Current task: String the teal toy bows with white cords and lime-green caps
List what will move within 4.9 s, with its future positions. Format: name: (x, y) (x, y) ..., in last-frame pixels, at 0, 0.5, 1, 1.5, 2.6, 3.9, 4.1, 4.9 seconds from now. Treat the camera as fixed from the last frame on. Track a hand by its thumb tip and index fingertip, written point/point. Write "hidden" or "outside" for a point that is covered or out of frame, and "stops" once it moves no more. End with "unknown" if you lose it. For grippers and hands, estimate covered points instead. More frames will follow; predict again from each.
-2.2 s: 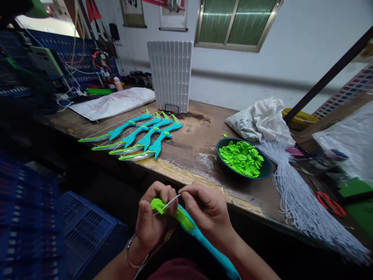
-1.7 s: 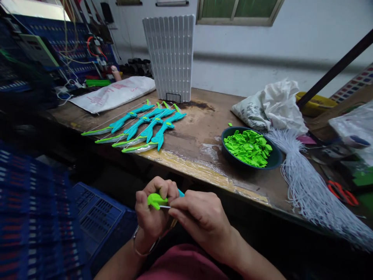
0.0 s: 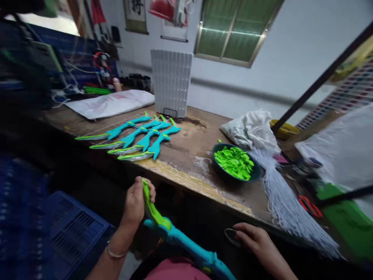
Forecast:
teal toy bow with green limbs: (204, 258) (182, 260) (168, 264) (167, 271) outside (174, 216) (148, 229) (173, 240)
white cord: (228, 232) (213, 234) (196, 236) (189, 228) (178, 229) (150, 239) (143, 242) (183, 198)
left hand: (141, 175)/(149, 187) (142, 182)/(152, 195) (140, 188)/(152, 200) (141, 192)/(155, 205) (142, 197)/(159, 212) (134, 221)/(150, 240) (135, 215)/(158, 226) (172, 194)/(179, 193)
right hand: (236, 232)/(232, 232) (210, 226)/(207, 219) (203, 232)/(206, 236) (196, 238)/(195, 236) (185, 227)/(183, 233) (160, 238)/(151, 246) (158, 232)/(150, 237) (191, 190)/(185, 196)

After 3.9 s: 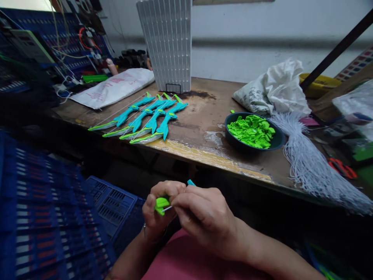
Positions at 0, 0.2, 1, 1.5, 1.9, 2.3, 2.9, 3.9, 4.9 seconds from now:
teal toy bow with green limbs: (190, 187) (166, 199) (192, 207) (180, 198) (178, 203) (180, 206) (178, 206) (193, 218) (209, 206)
white cord: (168, 208) (162, 211) (197, 170) (189, 171) (189, 172) hidden hidden (187, 170) (194, 169)
left hand: (152, 194)/(171, 208) (151, 188)/(176, 196) (186, 167)/(193, 166) (186, 164)/(187, 170) (185, 169)/(187, 176) (189, 170)/(188, 176) (183, 168)/(187, 178) (186, 167)/(187, 179) (193, 164)/(192, 172)
right hand: (178, 207)/(171, 214) (176, 202)/(169, 206) (205, 161)/(199, 167) (195, 175)/(191, 178) (190, 174)/(192, 176) (190, 172)/(193, 175) (185, 177)/(189, 176) (188, 173)/(192, 178) (197, 166)/(199, 171)

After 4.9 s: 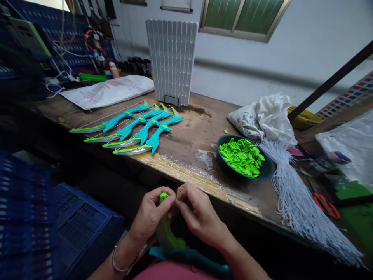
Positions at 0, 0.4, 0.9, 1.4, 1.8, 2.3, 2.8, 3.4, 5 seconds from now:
teal toy bow with green limbs: (186, 257) (189, 259) (186, 258) (185, 258) (183, 259) (185, 260) (192, 259) (197, 251) (127, 113)
white cord: (175, 202) (182, 217) (176, 214) (252, 269) (249, 266) (251, 266) (243, 255) (238, 238) (102, 118)
left hand: (175, 196)/(173, 203) (175, 200)/(173, 208) (172, 199)/(171, 209) (172, 197)/(171, 208) (172, 198)/(171, 207) (174, 198)/(171, 207) (173, 196)/(171, 204) (174, 183)/(172, 187) unknown
right hand: (179, 200)/(180, 207) (176, 202)/(180, 207) (179, 206)/(172, 206) (179, 202)/(175, 207) (179, 204)/(172, 204) (178, 204)/(174, 207) (192, 192)/(186, 197) (191, 183)/(187, 187) unknown

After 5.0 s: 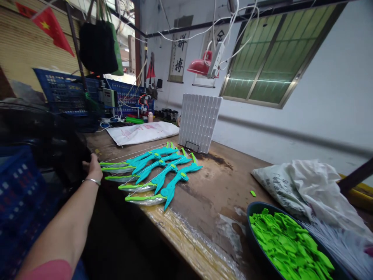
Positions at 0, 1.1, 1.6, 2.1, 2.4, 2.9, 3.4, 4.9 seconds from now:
teal toy bow with green limbs: hidden hidden hidden (120, 156) (210, 243) (219, 276) outside outside

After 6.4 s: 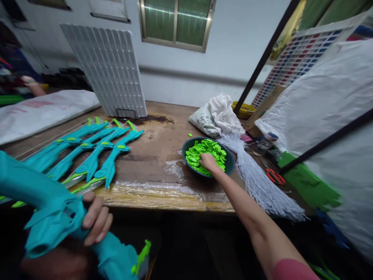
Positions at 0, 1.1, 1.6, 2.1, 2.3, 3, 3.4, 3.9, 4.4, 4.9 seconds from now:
teal toy bow with green limbs: hidden (71, 276) (108, 267) (165, 244) (177, 241) (192, 247) outside outside (205, 254) (204, 247)
lime-green cap: hidden hidden outside (163, 257) (177, 251) (195, 260) hidden hidden hidden hidden
lime-green cap: hidden (78, 275) (118, 246) hidden hidden hidden outside (207, 271) (206, 244) (205, 240)
right hand: (198, 161)/(200, 160) outside outside/(110, 258) outside/(188, 264) (176, 274)/(195, 264) outside/(210, 268) outside/(203, 263) (215, 266)/(201, 249) (215, 244)/(205, 236) (214, 239)/(201, 227)

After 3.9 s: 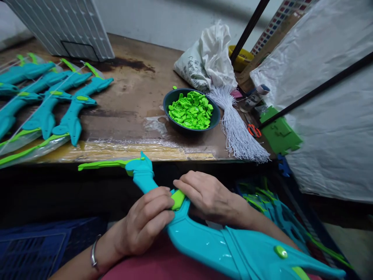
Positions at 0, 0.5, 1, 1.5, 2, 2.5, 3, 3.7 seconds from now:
teal toy bow with green limbs: (177, 207) (179, 189) (178, 185) (177, 185) (176, 185) (173, 184) (175, 194) (169, 186)
lime-green cap: hidden hidden hidden hidden hidden hidden (177, 199) (166, 185)
lime-green cap: (178, 200) (180, 182) (180, 179) (178, 180) (178, 178) (176, 178) hidden hidden
left hand: (165, 218)/(173, 220) (172, 195)/(176, 187) (171, 190)/(177, 182) (168, 190)/(174, 183) (168, 191)/(178, 183) (166, 192)/(176, 185) (181, 194)/(178, 181) (165, 192)/(179, 181)
right hand: (186, 196)/(174, 186) (189, 182)/(181, 177) (188, 178)/(177, 171) (189, 180)/(175, 168) (184, 176)/(187, 177) (180, 177)/(186, 178) unknown

